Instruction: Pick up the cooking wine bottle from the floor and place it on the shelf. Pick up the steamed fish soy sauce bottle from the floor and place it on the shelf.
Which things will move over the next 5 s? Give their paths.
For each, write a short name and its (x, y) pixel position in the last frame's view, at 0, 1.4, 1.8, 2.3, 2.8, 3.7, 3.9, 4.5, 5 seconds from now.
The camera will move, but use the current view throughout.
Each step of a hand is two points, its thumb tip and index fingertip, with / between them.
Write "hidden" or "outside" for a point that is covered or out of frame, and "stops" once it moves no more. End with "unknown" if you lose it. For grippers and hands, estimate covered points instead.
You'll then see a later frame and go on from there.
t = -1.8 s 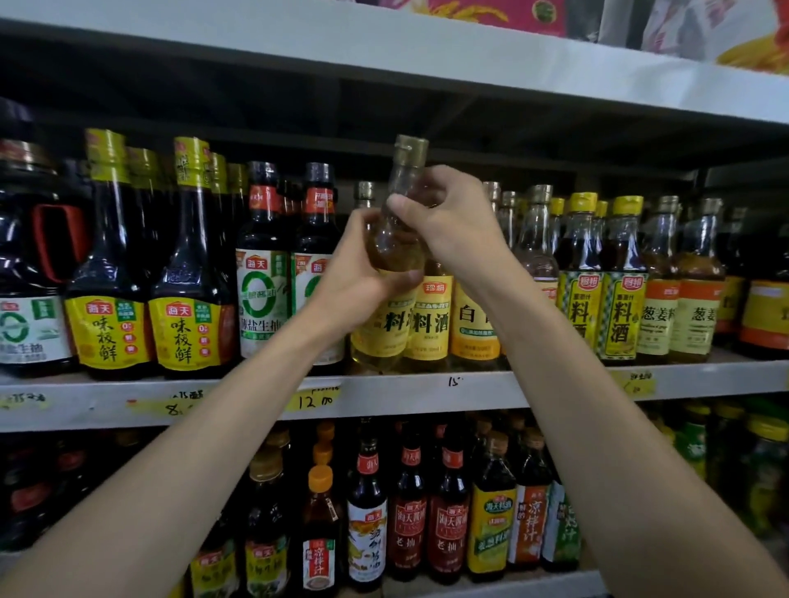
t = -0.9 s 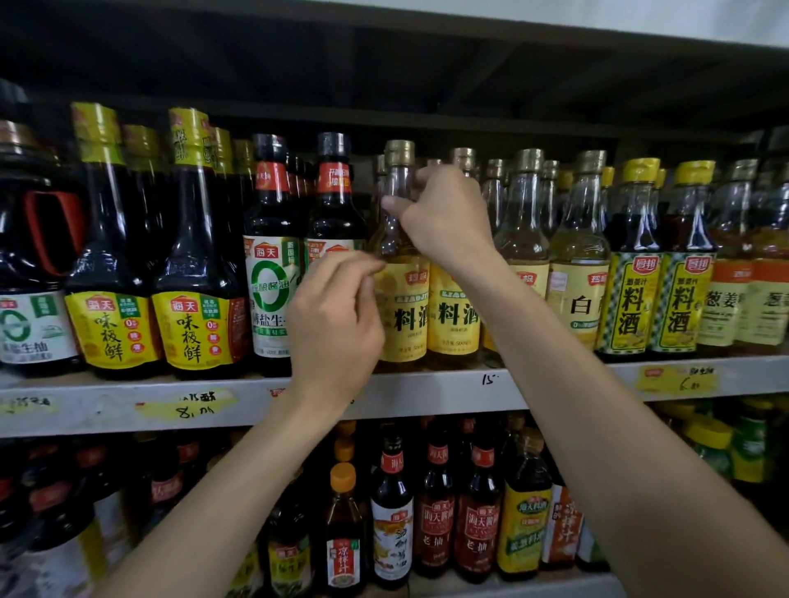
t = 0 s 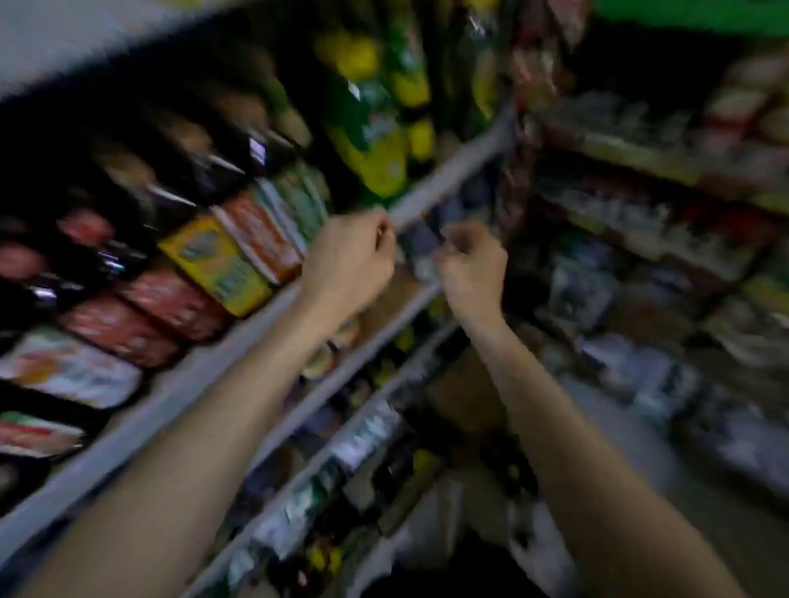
seafood soy sauce bottle with purple label and gold cap: hidden (512, 517) (481, 490) (475, 468) (453, 378) outside outside outside outside
steamed fish soy sauce bottle with green label: hidden (521, 492) (516, 491) (514, 490) (518, 392) (92, 544) outside outside outside
left hand: (387, 229)/(386, 234) (513, 536)/(518, 509) (487, 502)/(487, 480) (483, 483)/(483, 455) (463, 383)/(469, 361) outside outside outside outside
right hand: (441, 244)/(440, 238) (516, 509)/(524, 512) (515, 497)/(522, 488) (520, 489)/(530, 487) (533, 358)/(557, 339) outside outside outside outside

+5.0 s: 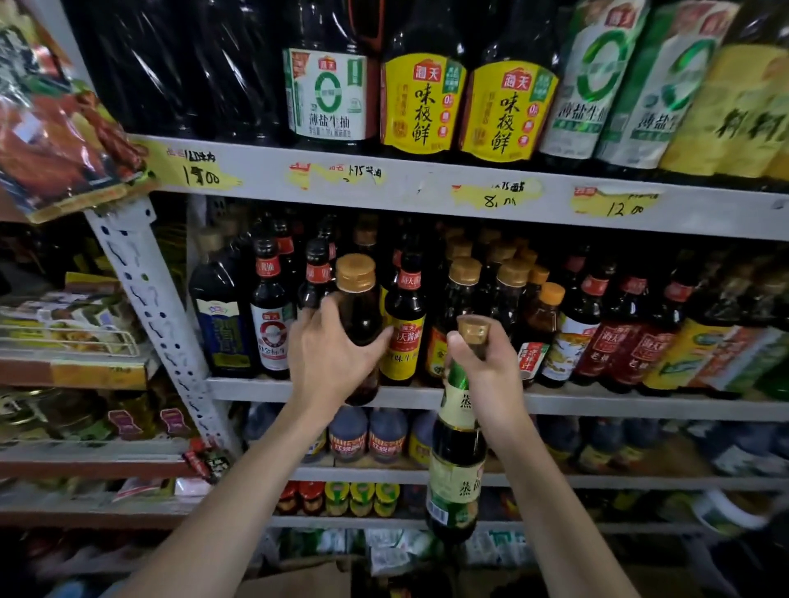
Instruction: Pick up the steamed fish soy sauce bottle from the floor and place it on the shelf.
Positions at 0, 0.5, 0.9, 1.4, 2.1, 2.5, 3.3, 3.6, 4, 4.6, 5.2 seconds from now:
seafood soy sauce bottle with purple label and gold cap: (359, 333) (390, 413) (411, 417) (378, 364) (366, 318) (361, 320) (359, 319) (362, 317) (362, 317) (362, 317) hidden
steamed fish soy sauce bottle with green label: (459, 438) (473, 468) (481, 476) (447, 425) (476, 438) (467, 436) (453, 422) (452, 409) (447, 387) (445, 418) (721, 464)
left hand: (388, 325)/(339, 305) (405, 433)/(379, 396) (432, 441)/(402, 401) (408, 368)/(375, 335) (392, 297)/(357, 282) (383, 294)/(358, 252) (364, 273)/(378, 240) (392, 310)/(394, 306) (434, 385)/(442, 368) (426, 397)/(472, 446) (707, 439)/(726, 467)
right hand: (450, 331)/(456, 322) (408, 400)/(397, 361) (412, 400)/(414, 378) (407, 327)/(414, 294) (435, 349)/(435, 334) (427, 353)/(425, 344) (424, 341)/(427, 338) (439, 322)/(444, 308) (449, 261)/(464, 271) (436, 296)/(444, 298) (745, 372)/(755, 382)

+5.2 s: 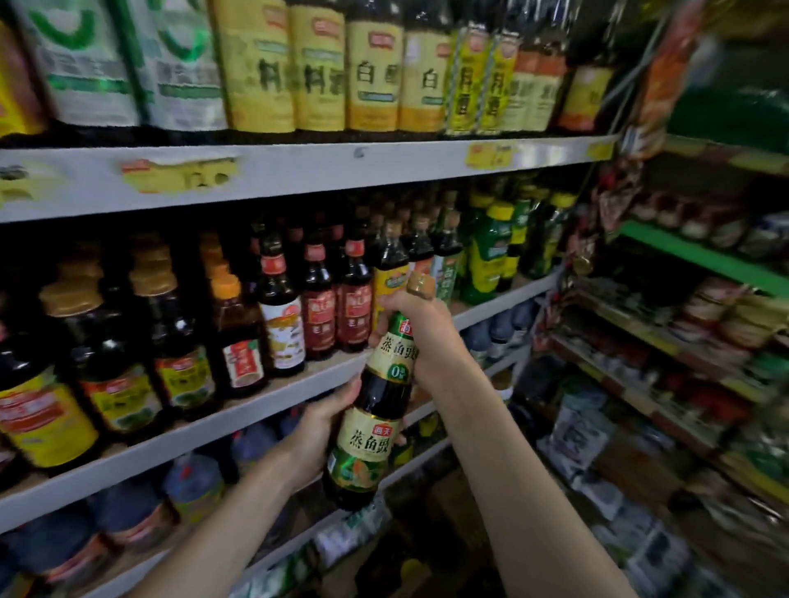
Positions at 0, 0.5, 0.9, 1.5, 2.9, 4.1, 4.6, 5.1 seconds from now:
steamed fish soy sauce bottle with green label: (383, 395) (496, 336) (499, 311) (447, 304) (427, 308) (474, 252) (459, 257) (460, 258)
steamed fish soy sauce bottle with green label: hidden (456, 237) (456, 237) (447, 247) (440, 245) (449, 224) stops
left hand: (365, 379)/(397, 392) (492, 316)/(488, 320) (518, 307)/(505, 282) (471, 297)/(449, 279) (451, 296)/(428, 283) (463, 272)/(459, 266) (445, 287)/(446, 283) (510, 371)/(504, 375)
right hand: (377, 307)/(384, 313) (492, 275)/(498, 276) (481, 254)/(483, 257) (430, 205)/(440, 207) (429, 214)/(429, 208) (468, 240)/(479, 231) (455, 237)/(461, 234) (540, 379)/(534, 377)

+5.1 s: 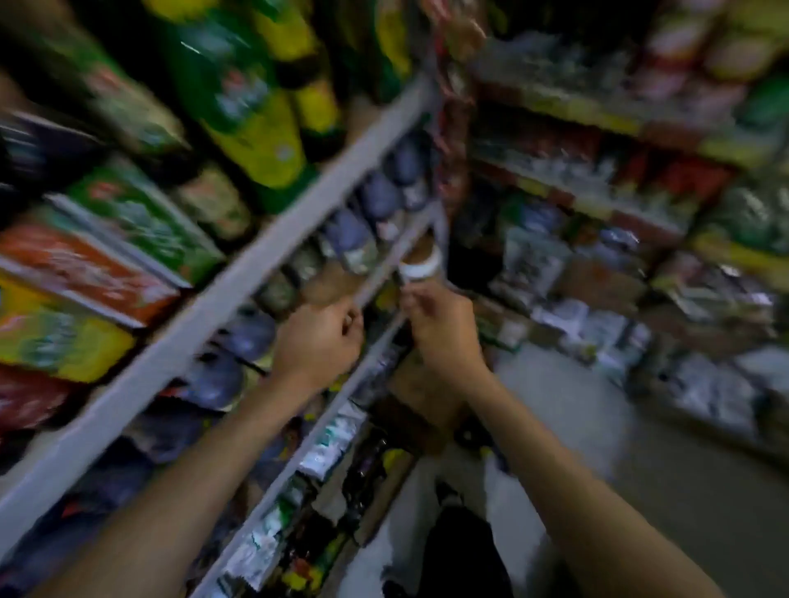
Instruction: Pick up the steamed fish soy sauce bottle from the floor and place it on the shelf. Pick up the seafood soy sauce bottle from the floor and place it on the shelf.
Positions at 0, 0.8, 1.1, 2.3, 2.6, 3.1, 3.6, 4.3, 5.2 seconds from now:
oyster sauce bottle with yellow cap and green-yellow label: hidden (476, 450) (473, 449) (427, 428) (430, 339) (357, 65) outside outside outside
dark dumpling vinegar bottle with yellow-orange label: hidden hidden hidden (288, 411) (276, 353) (240, 369) (241, 395) (330, 244) (342, 155)
left hand: (356, 316)/(354, 320) (470, 443)/(476, 427) (467, 436)/(465, 431) (312, 355)/(264, 336) (245, 299)/(241, 275) (180, 303)/(164, 274) (188, 324)/(172, 297) (307, 202)/(292, 186) (329, 120)/(320, 110)
right hand: (413, 300)/(406, 296) (478, 453)/(481, 444) (486, 451)/(483, 451) (431, 349)/(434, 331) (404, 264)/(420, 241) outside outside outside outside

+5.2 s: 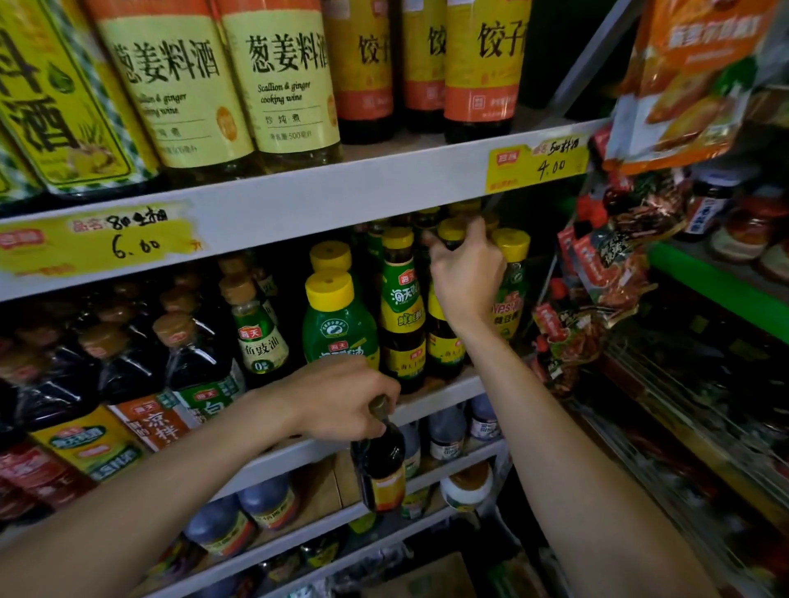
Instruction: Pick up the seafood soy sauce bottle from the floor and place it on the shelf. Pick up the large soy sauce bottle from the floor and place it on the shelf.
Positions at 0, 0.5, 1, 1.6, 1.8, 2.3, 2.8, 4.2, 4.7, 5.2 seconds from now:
dark dumpling vinegar bottle with yellow-orange label: (380, 459) (385, 440) (386, 436) (452, 7) outside (392, 5) (389, 13) hidden hidden hidden
left hand: (386, 425)/(387, 409) (378, 403)/(395, 390) (364, 363)/(394, 308) outside outside outside outside outside outside outside
right hand: (429, 230)/(460, 230) (425, 345)/(425, 300) (371, 460)/(384, 385) outside outside outside (357, 6)/outside outside outside outside

